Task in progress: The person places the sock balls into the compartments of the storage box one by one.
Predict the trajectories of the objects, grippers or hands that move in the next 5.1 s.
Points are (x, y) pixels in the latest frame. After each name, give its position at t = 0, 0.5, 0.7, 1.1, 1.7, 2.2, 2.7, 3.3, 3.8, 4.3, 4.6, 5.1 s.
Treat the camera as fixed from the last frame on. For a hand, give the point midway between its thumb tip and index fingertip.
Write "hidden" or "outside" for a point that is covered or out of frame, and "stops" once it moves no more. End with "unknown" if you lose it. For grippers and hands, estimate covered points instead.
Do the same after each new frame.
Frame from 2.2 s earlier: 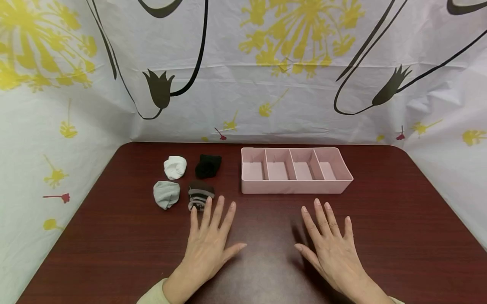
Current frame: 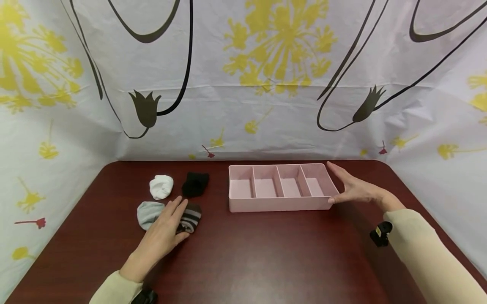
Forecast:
brown and gray striped sock ball: (189, 218) (189, 218) (189, 218) (189, 218) (191, 219) (203, 201) (235, 177) (243, 179) (245, 183) stops
left hand: (191, 217) (190, 216) (190, 215) (192, 214) (192, 215) (205, 195) (237, 173) (249, 175) (249, 178) (248, 185) stops

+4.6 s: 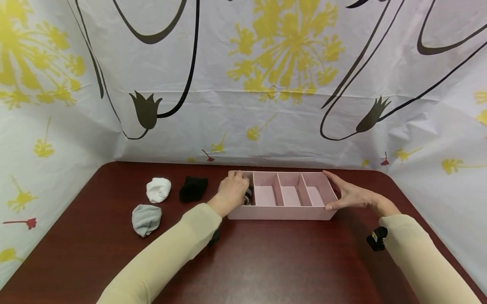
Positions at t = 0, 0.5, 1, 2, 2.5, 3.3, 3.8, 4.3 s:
light gray sock ball: (146, 220) (146, 220) (146, 220) (146, 220) (146, 220) (158, 216) (215, 199) (248, 187)
left hand: (248, 192) (251, 192) (249, 190) (160, 208) (156, 213) (167, 212) (223, 196) (256, 184)

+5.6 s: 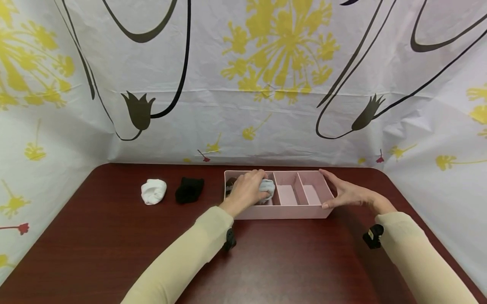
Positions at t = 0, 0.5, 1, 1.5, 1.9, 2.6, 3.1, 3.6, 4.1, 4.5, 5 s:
black sock ball: (189, 190) (189, 190) (189, 190) (189, 190) (189, 190) (189, 190) (189, 190) (194, 189) (195, 192) (194, 194) (227, 192)
left hand: (273, 186) (273, 189) (272, 192) (275, 191) (274, 195) (202, 185) (198, 185) (198, 187) (196, 189) (197, 191) (226, 188)

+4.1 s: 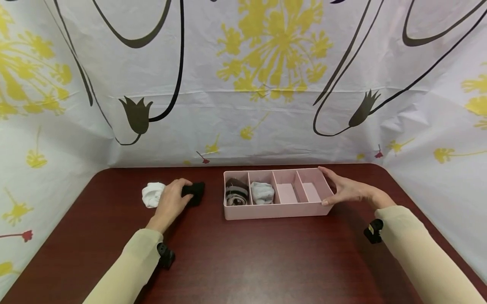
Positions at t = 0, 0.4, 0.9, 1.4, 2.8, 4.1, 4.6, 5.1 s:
black sock ball: (193, 193) (193, 194) (224, 191) (268, 188) (293, 187) (292, 192) stops
left hand: (196, 190) (197, 192) (225, 188) (270, 183) (292, 184) (297, 189) (286, 196) (208, 190)

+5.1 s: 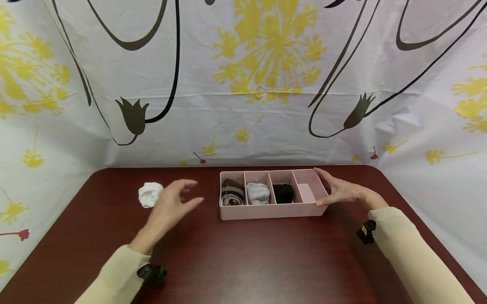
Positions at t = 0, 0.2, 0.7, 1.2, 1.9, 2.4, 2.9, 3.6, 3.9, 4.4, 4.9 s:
white sock ball: (150, 194) (150, 194) (150, 194) (155, 193) (157, 193) (179, 187) (241, 178) (298, 178) (311, 179) (313, 184) (310, 189)
left hand: (204, 191) (179, 186) (159, 188) (160, 191) (161, 193) (184, 186) (246, 179) (302, 177) (314, 180) (317, 184) (312, 184)

